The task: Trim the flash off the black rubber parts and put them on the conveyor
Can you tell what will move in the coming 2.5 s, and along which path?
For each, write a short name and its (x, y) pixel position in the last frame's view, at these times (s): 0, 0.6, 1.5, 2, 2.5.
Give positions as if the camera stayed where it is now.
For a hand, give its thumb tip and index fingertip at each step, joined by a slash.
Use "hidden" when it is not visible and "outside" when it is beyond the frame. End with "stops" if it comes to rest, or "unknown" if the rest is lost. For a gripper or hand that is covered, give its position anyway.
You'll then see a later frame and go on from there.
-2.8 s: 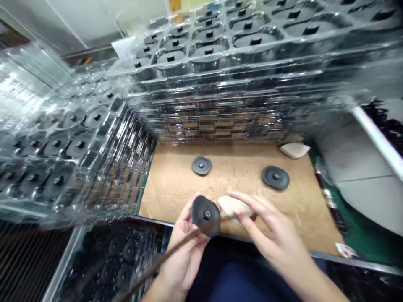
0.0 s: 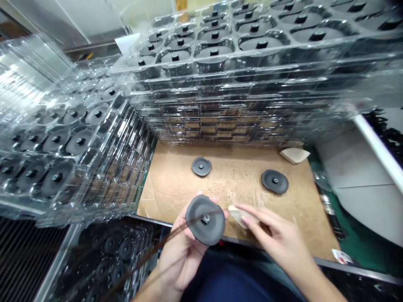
black oval rubber part: (205, 220) (218, 233) (217, 237) (223, 247) (223, 243)
white wedge sponge: (238, 216) (206, 237) (241, 231) (222, 226) (301, 255)
left hand: (194, 226)/(198, 191) (225, 234)/(226, 215) (211, 242)/(216, 207) (218, 244)/(218, 213) (220, 254)/(219, 211)
right hand: (243, 221)/(234, 210) (232, 252)/(205, 242) (249, 231)/(236, 221) (249, 241)/(221, 224) (296, 259)/(283, 237)

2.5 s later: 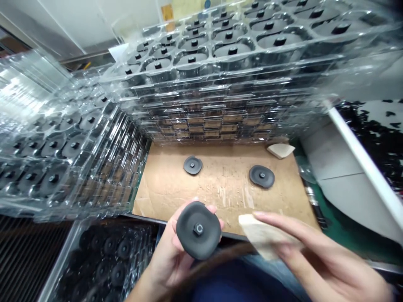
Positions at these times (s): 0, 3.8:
black oval rubber part: (198, 230) (209, 239)
white wedge sponge: (264, 236) (203, 205)
left hand: (193, 238)/(198, 202) (210, 236)/(214, 212)
right hand: (262, 241)/(250, 222) (226, 216)/(202, 216)

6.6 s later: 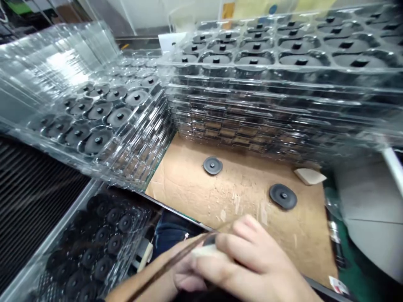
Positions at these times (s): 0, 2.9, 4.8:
white wedge sponge: (205, 252) (229, 199) (229, 199)

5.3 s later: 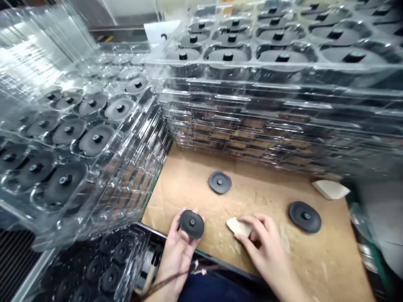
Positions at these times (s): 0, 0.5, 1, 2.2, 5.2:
black oval rubber part: (192, 224) (193, 223) (194, 223) (196, 226) (264, 295)
white wedge sponge: (239, 226) (219, 226) (208, 235) (211, 232) outside
left hand: (184, 229)/(185, 211) (188, 230)/(185, 210) (192, 231)/(186, 212) (193, 232)/(187, 211) outside/(257, 256)
right hand: (241, 231)/(239, 222) (219, 227)/(213, 222) (209, 232)/(201, 231) (212, 229)/(200, 225) outside

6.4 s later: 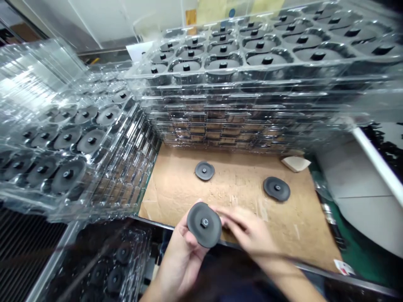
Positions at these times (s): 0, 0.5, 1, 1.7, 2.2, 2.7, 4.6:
black oval rubber part: (204, 224) (206, 223) (228, 245) (228, 247) (228, 253) (219, 257) (236, 253)
white wedge sponge: (223, 221) (217, 251) (232, 224) (247, 234) (242, 235) (201, 233) (235, 215)
left hand: (196, 232)/(201, 202) (208, 234)/(205, 203) (217, 263)/(222, 213) (213, 246)/(227, 214) (228, 244)/(236, 232) (217, 243)/(222, 230) (236, 249)/(245, 237)
right hand: (227, 211)/(217, 207) (216, 236)/(195, 231) (253, 245)/(227, 235) (248, 225)/(235, 219) (244, 238)/(218, 235) (234, 238)/(211, 237) (250, 225)/(228, 220)

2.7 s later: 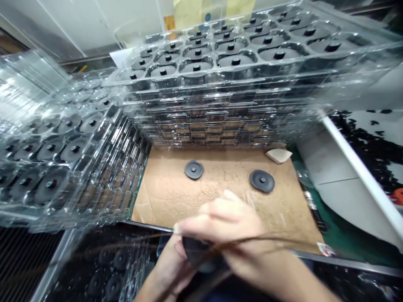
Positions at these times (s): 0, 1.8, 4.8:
black oval rubber part: (200, 250) (215, 244) (222, 272)
white wedge sponge: (179, 228) (213, 209) (201, 240)
left hand: (197, 237)/(205, 225) (214, 240)/(225, 229) (228, 243)/(233, 229)
right hand: (208, 229)/(189, 231) (226, 216)/(206, 214) (240, 244)/(215, 234)

